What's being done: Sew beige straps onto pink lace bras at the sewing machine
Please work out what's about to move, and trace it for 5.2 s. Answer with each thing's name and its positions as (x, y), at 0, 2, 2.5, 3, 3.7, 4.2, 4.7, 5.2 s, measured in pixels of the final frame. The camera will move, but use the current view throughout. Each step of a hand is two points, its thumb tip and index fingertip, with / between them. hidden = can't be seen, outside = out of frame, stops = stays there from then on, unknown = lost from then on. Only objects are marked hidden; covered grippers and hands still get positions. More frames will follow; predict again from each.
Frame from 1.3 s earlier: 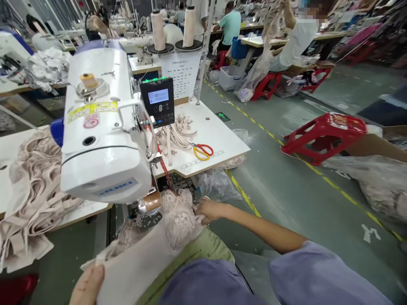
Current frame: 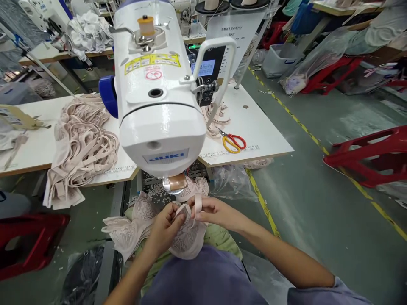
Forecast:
pink lace bra with beige strap: (188, 227) (188, 208) (189, 208) (190, 207) (192, 200) (196, 200) (193, 191) (193, 192)
left hand: (186, 213)/(181, 219) (178, 186)/(183, 180) (178, 186)/(182, 178) (177, 187)/(180, 180) (179, 195)/(181, 186) (179, 197)/(182, 188) (184, 197)/(181, 182) (184, 194)/(183, 178)

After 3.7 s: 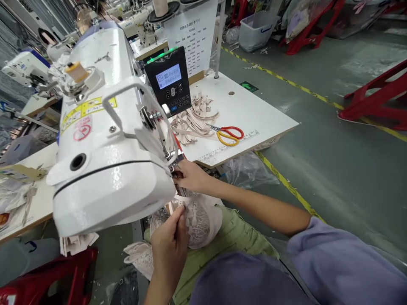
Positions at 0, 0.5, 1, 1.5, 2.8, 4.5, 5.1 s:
pink lace bra with beige strap: (198, 220) (203, 219) (197, 210) (198, 211) (186, 215) (200, 257) (194, 244)
left hand: (182, 219)/(184, 206) (184, 221)/(186, 208) (190, 219)/(181, 203) (190, 214)/(183, 198) (159, 212)/(168, 208) (148, 227)/(159, 230) (65, 258)/(67, 255)
right hand: (171, 179)/(170, 179) (175, 177)/(173, 177) (174, 179)/(177, 181) (175, 177)/(169, 176) (184, 196)/(185, 191) unknown

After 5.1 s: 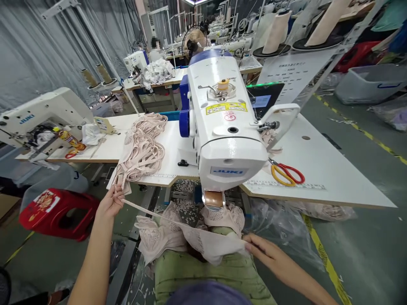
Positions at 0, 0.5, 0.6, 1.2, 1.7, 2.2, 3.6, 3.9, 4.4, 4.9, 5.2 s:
pink lace bra with beige strap: (213, 237) (217, 231) (221, 233) (220, 228) (213, 218) (215, 231) (212, 219) (215, 219) stops
left hand: (117, 187)/(121, 185) (197, 216)/(195, 225) (210, 228)/(206, 238) (227, 241)/(233, 247) (213, 220)/(214, 220) (216, 235)/(216, 238) (213, 219)/(214, 218) (217, 221)/(218, 216) (222, 230)/(223, 224) (225, 231)/(224, 226) (223, 231)/(223, 234)
right hand: (245, 241)/(244, 246) (221, 230)/(219, 233) (216, 230)/(213, 231) (225, 212)/(225, 216) (217, 223)/(218, 226) (232, 241)/(230, 236) (226, 224)/(222, 224) (223, 223)/(219, 222) (226, 232)/(226, 234) (229, 234)/(230, 238) (227, 233)/(227, 235)

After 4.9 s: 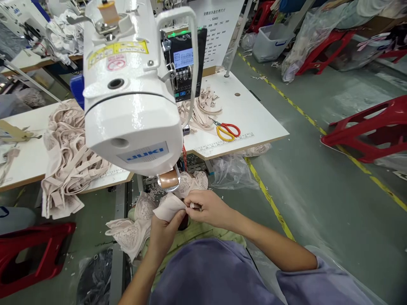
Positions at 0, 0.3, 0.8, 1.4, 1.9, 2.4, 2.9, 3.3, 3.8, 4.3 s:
pink lace bra with beige strap: (176, 202) (175, 201) (174, 201) (178, 200) (178, 196) (176, 196) (175, 195) (171, 201) (160, 187) (161, 187)
left hand: (184, 210)/(185, 203) (182, 210)/(184, 212) (180, 207)/(183, 208) (185, 211)/(189, 205) (185, 205)/(190, 200) (183, 204)/(184, 199) (185, 205)/(185, 197) (143, 215)/(158, 196) (166, 210)/(162, 187) (167, 201)/(169, 182)
right hand: (189, 209)/(190, 213) (187, 210)/(188, 212) (189, 207)/(183, 208) (194, 207)/(190, 205) (188, 206)/(187, 206) (184, 206)/(185, 206) (183, 205)/(183, 205) (183, 199)/(180, 198) (176, 179)/(177, 181) (173, 179)/(169, 177)

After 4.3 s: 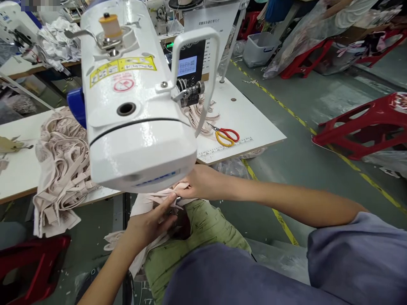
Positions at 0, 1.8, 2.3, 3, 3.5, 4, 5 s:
pink lace bra with beige strap: (165, 200) (172, 203) (175, 203) (174, 201) (175, 200) (189, 207) (185, 213)
left hand: (171, 214)/(173, 194) (177, 206)/(171, 187) (177, 206)/(170, 187) (176, 207)/(168, 187) (178, 209)/(169, 188) (213, 240)/(198, 214) (186, 217)/(189, 229)

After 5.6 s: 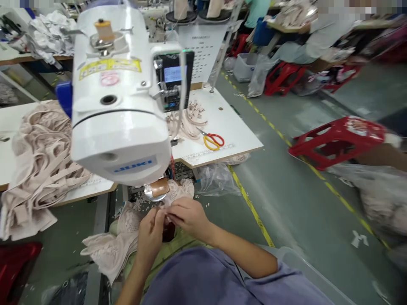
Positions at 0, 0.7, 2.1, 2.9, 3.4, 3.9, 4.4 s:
pink lace bra with beige strap: (175, 197) (167, 211) (167, 215) (164, 216) (166, 219) (176, 213) (155, 200)
scissors with red and yellow handles: (211, 139) (217, 152) (176, 232) (197, 202) (194, 133) stops
left hand: (164, 208)/(166, 223) (157, 211)/(163, 214) (157, 215)/(159, 226) (151, 213)/(154, 227) (168, 223)/(174, 228) (161, 235)/(176, 207) (176, 226)/(160, 197)
right hand: (169, 216)/(165, 216) (217, 157)/(219, 158) (191, 241)/(180, 220) (206, 197)/(201, 189) (179, 221)/(171, 221) (182, 199)/(182, 205) (166, 181)/(168, 180)

